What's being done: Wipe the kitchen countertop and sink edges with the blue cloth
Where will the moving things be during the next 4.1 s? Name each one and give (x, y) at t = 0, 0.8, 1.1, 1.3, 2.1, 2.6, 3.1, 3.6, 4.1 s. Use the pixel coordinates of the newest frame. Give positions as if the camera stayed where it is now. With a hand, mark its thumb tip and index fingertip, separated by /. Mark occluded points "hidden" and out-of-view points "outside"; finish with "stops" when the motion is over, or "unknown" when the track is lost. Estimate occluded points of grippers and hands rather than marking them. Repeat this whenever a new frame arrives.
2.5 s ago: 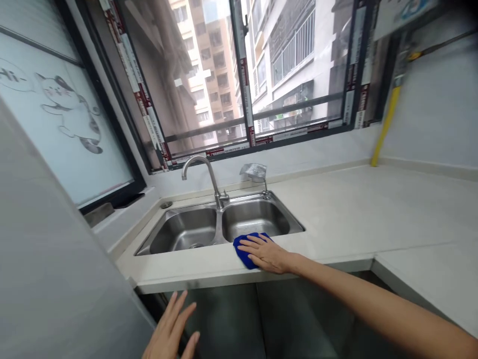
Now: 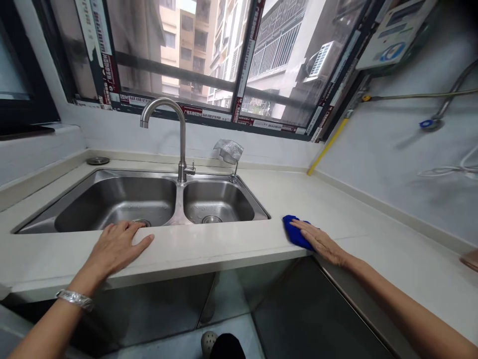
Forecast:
blue cloth: (298, 231) (272, 211) (275, 211) (268, 205) (245, 180) (257, 193) (315, 229) (329, 231) (378, 254)
left hand: (152, 235)/(144, 226) (151, 236)/(146, 227) (187, 240)/(182, 224) (230, 242)/(227, 223) (228, 232)/(232, 227) (230, 246)/(232, 223) (229, 241)/(232, 223) (234, 225)/(233, 217) (228, 216)/(224, 217)
right hand: (300, 233)/(289, 224) (263, 214)/(261, 204) (266, 216)/(263, 207) (260, 209)/(257, 199) (239, 182)/(239, 175) (252, 198)/(248, 190) (308, 233)/(306, 223) (319, 232)/(317, 223) (364, 253)/(363, 242)

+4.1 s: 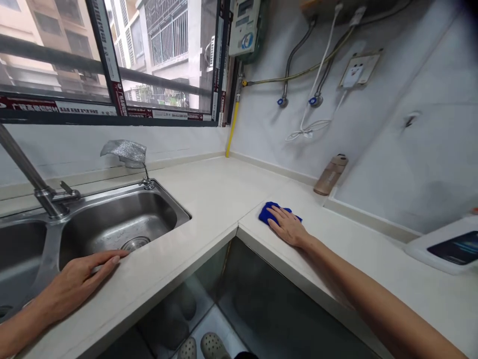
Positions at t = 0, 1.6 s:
blue cloth: (276, 215) (252, 208)
left hand: (121, 256)/(127, 253) (145, 256)/(146, 241)
right hand: (268, 219)/(267, 209) (250, 213)/(248, 200)

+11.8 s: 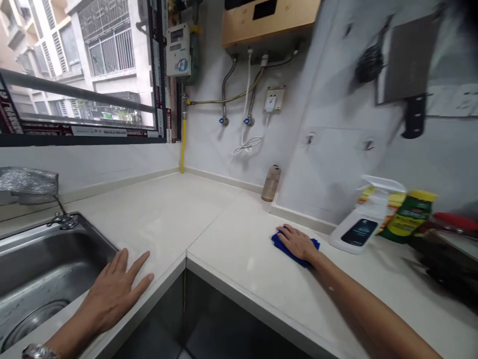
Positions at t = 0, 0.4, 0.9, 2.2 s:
blue cloth: (294, 246) (254, 234) (267, 271) (301, 322)
right hand: (280, 235)/(277, 230) (240, 225)/(242, 222) (249, 262)/(246, 250) (277, 336)/(263, 299)

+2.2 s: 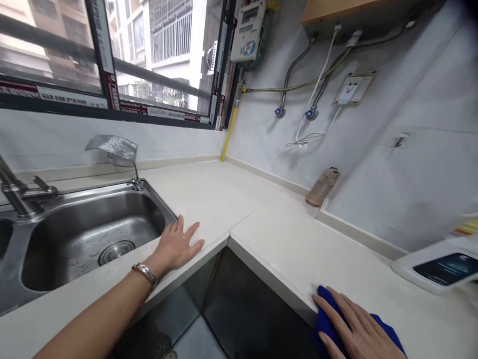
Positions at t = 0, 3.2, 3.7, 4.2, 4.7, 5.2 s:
blue cloth: (351, 326) (180, 209) (158, 185) (168, 174) (203, 171) (245, 179)
right hand: (317, 329)/(307, 292) (184, 217)/(171, 206) (155, 182)/(149, 176) (166, 170)/(162, 167) (203, 166)/(204, 165) (246, 174)/(249, 173)

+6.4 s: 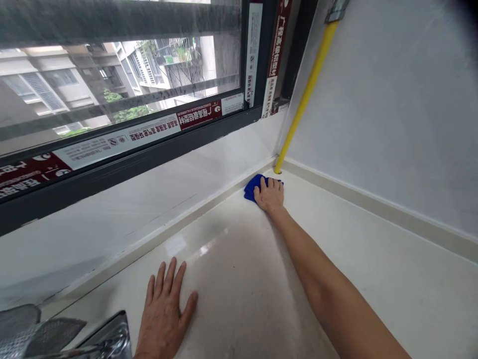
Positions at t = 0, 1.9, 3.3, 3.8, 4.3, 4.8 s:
blue cloth: (261, 189) outside (433, 279) outside hidden hidden
right hand: (257, 188)/(262, 179) outside (439, 281)/(430, 255) outside unknown

